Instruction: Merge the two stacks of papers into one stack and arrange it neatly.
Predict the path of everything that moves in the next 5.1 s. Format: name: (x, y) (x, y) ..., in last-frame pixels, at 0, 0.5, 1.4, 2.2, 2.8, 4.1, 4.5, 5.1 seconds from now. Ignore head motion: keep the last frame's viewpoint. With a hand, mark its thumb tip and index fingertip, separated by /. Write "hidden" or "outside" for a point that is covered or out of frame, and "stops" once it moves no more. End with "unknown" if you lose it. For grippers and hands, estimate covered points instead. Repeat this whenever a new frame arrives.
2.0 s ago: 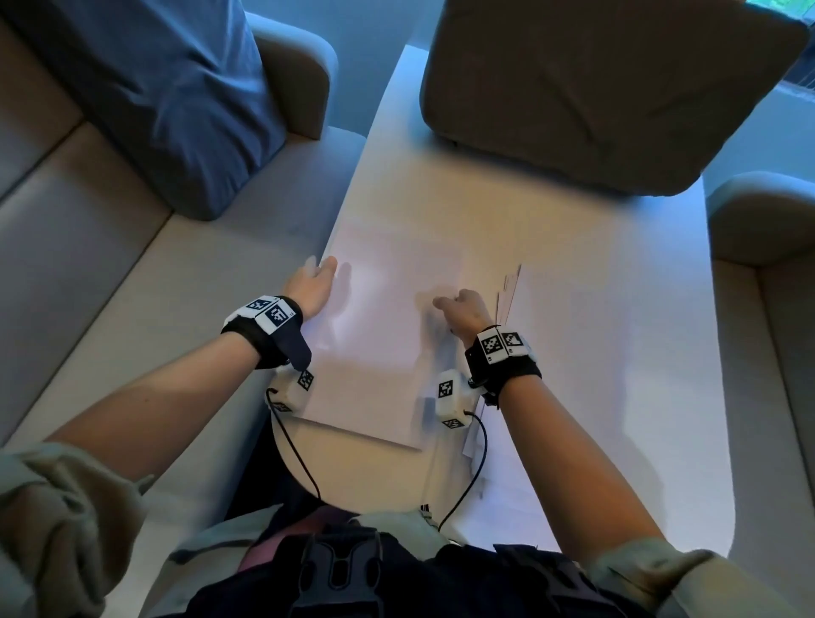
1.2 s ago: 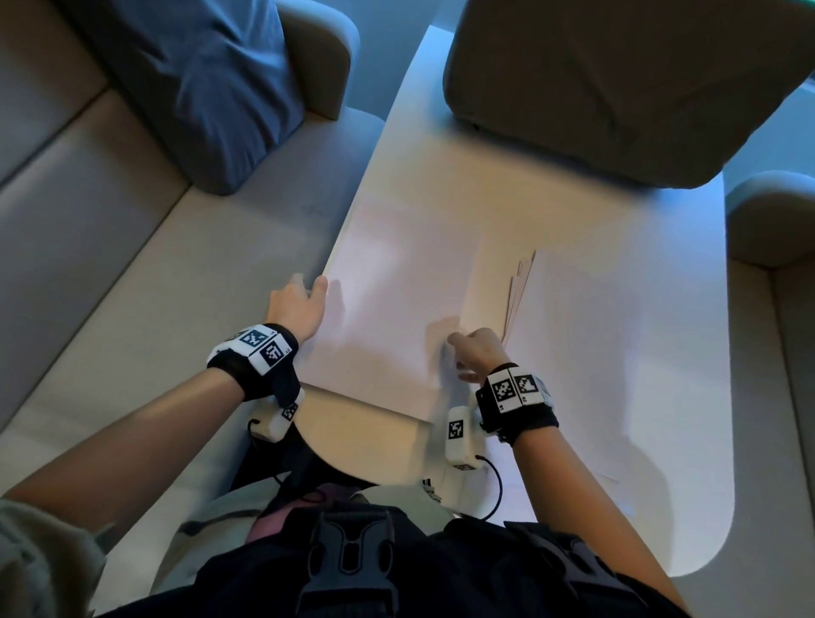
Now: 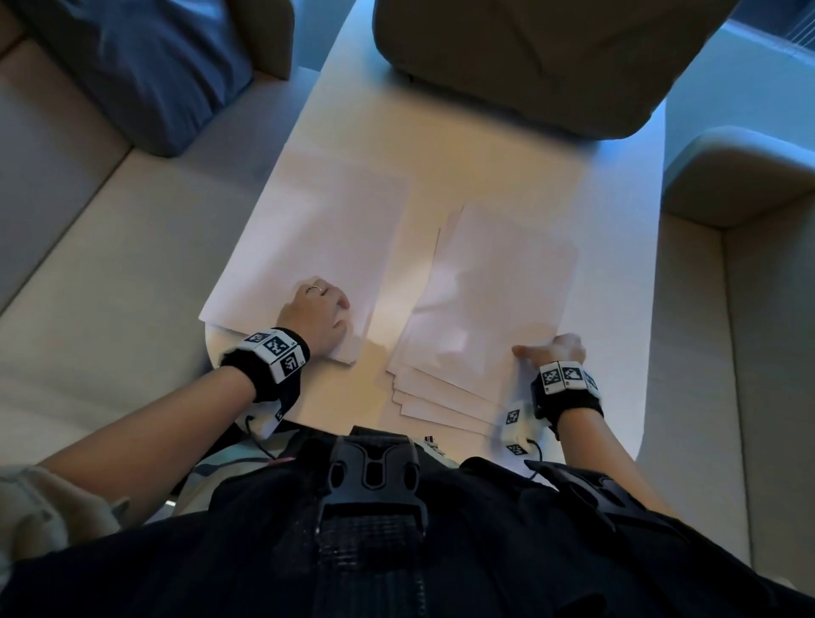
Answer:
first sheaf of white paper: (489, 306) (495, 302) (545, 236) (563, 249) (555, 261) (545, 232) (529, 212) (396, 235)
left hand: (342, 317)/(345, 305) (348, 315)/(345, 305) (468, 292)/(445, 247) (548, 195)/(532, 109) (545, 178)/(518, 136) (488, 216)/(489, 206) (446, 219)/(435, 205) (321, 284)/(321, 256)
right hand: (505, 347)/(546, 351) (519, 354)/(559, 325) (572, 319)/(573, 301) (620, 232)/(665, 208) (627, 234)/(665, 244) (525, 320)/(537, 315) (537, 304)/(533, 303) (454, 290)/(447, 296)

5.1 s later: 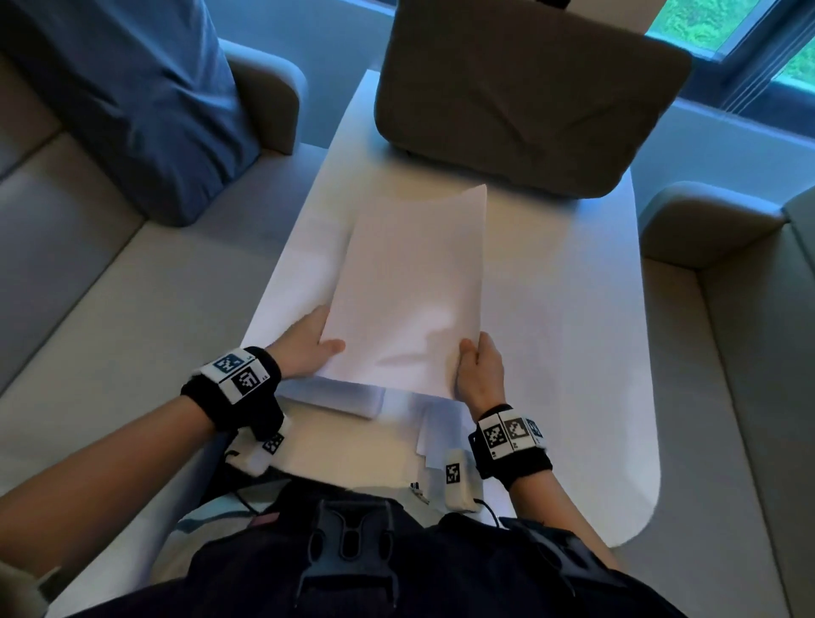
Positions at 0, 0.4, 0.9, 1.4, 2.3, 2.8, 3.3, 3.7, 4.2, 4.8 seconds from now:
first sheaf of white paper: (410, 293) (323, 303) (318, 314) (318, 318) (328, 305) stops
second sheaf of white paper: (512, 370) (512, 370) (512, 370) (512, 370) (512, 370) (488, 374) (487, 375) (487, 372) (509, 324) (520, 279)
left hand: (342, 341)/(339, 315) (251, 351)/(254, 340) (249, 353)/(256, 335) (238, 342)/(233, 334) (277, 363)/(265, 330) (276, 364)/(269, 333) (276, 363)/(271, 332) (276, 363)/(272, 330) (335, 340)/(313, 297) (460, 283)/(423, 217)
right hand: (467, 341)/(461, 347) (372, 357)/(379, 361) (364, 362)/(380, 371) (393, 352)/(382, 361) (502, 396)/(562, 408) (500, 401)/(550, 399) (501, 402)/(545, 396) (507, 402)/(522, 389) (549, 356)/(563, 337) (550, 317)/(569, 306)

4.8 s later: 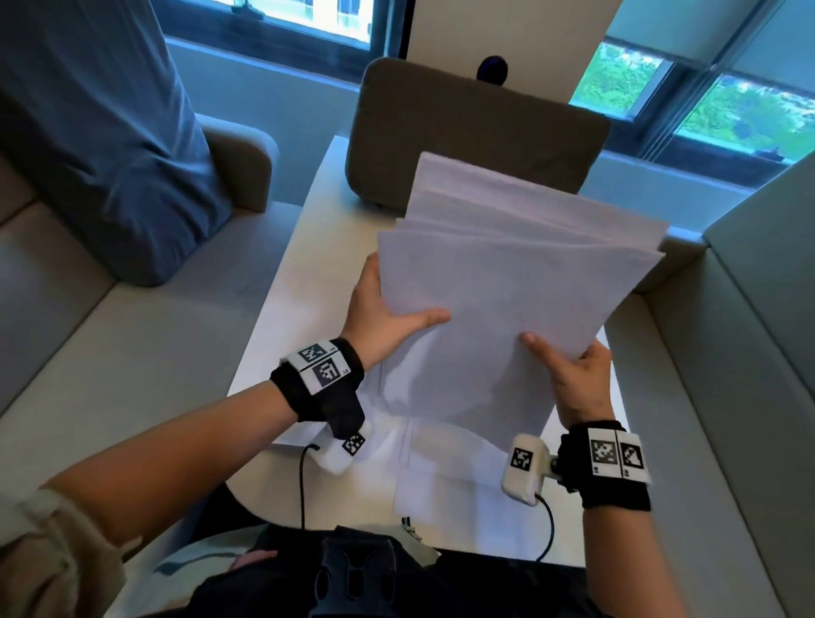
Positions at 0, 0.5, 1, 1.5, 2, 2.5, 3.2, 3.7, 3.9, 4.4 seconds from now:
second sheaf of white paper: (497, 306) (514, 325) (532, 330) (558, 322) (580, 324) (582, 309) (607, 313) (581, 334) (569, 347) (588, 317)
left hand: (444, 314)/(405, 258) (494, 296)/(470, 285) (505, 280)/(494, 262) (523, 283)/(505, 266) (511, 234)/(520, 247) (523, 300)/(505, 273) (498, 334)/(485, 333) (485, 313)/(474, 291) (477, 338)/(469, 317) (493, 313)/(490, 250)
right hand: (526, 338)/(540, 326) (561, 308)/(574, 294) (551, 322)/(572, 304) (569, 315)/(588, 304) (604, 296)/(613, 294) (605, 285)/(616, 286) (651, 292)/(651, 280) (631, 347)/(642, 344) (599, 369)/(614, 362) (616, 323)/(624, 319)

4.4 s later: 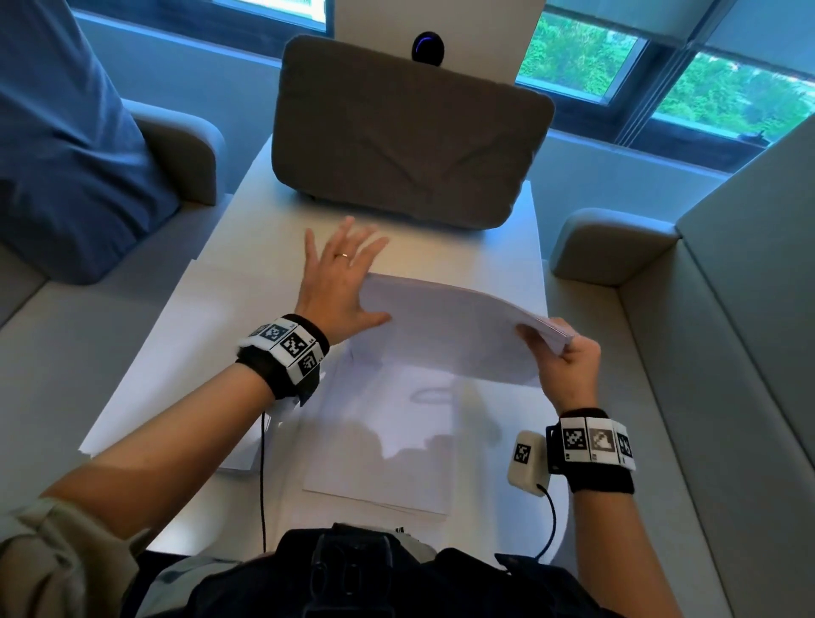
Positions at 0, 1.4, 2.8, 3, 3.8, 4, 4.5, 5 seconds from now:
second sheaf of white paper: (446, 329) (411, 306) (133, 363) (129, 355) (133, 355) (133, 356) (156, 364) (156, 364)
third sheaf of white paper: (385, 431) (385, 431) (385, 431) (385, 431) (385, 431) (385, 431) (385, 431) (393, 402)
left hand: (389, 317)/(384, 247) (365, 311)/(368, 295) (153, 338)/(155, 328) (156, 337)/(158, 327) (135, 351)/(154, 353) (144, 353)/(153, 349) (178, 395)/(181, 371) (181, 397)/(186, 375)
right hand: (518, 329)/(518, 326) (454, 339)/(460, 336) (270, 374)/(272, 378) (277, 376)/(274, 380) (281, 371)/(280, 382) (297, 363)/(310, 358) (406, 424)/(459, 412) (402, 425)/(454, 410)

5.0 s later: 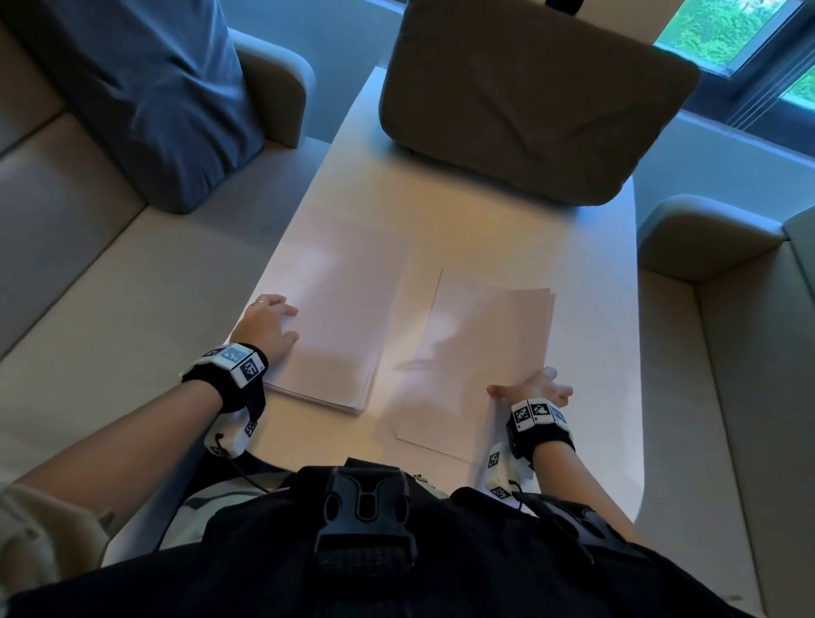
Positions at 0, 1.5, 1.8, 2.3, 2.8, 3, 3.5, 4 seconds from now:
third sheaf of white paper: (478, 367) (625, 234) (565, 326) (566, 317) (546, 315) (534, 306) (420, 276) (317, 310)
left hand: (292, 333)/(295, 314) (523, 278)/(514, 249) (549, 254)/(538, 235) (526, 291)/(513, 265) (476, 336)/(462, 332) (458, 327)/(440, 343) (354, 292)/(346, 267) (262, 309)/(256, 306)
right hand: (491, 391)/(542, 384) (602, 296)/(633, 272) (602, 290)/(628, 287) (582, 316)/(615, 294) (540, 353)/(561, 341) (535, 375)/(535, 367) (467, 331)/(462, 332) (363, 351)/(378, 355)

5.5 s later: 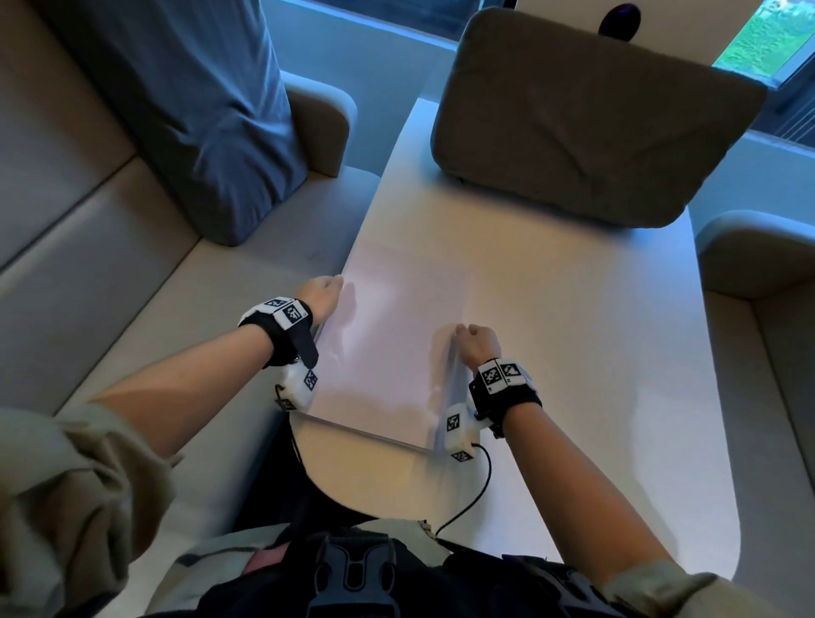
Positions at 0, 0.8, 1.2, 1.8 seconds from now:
left hand: (338, 279)/(340, 298) (365, 341)/(350, 291) (385, 355)/(375, 302) (393, 345)/(378, 303)
right hand: (461, 326)/(461, 340) (419, 350)/(447, 321) (396, 356)/(422, 318) (441, 336)/(467, 310)

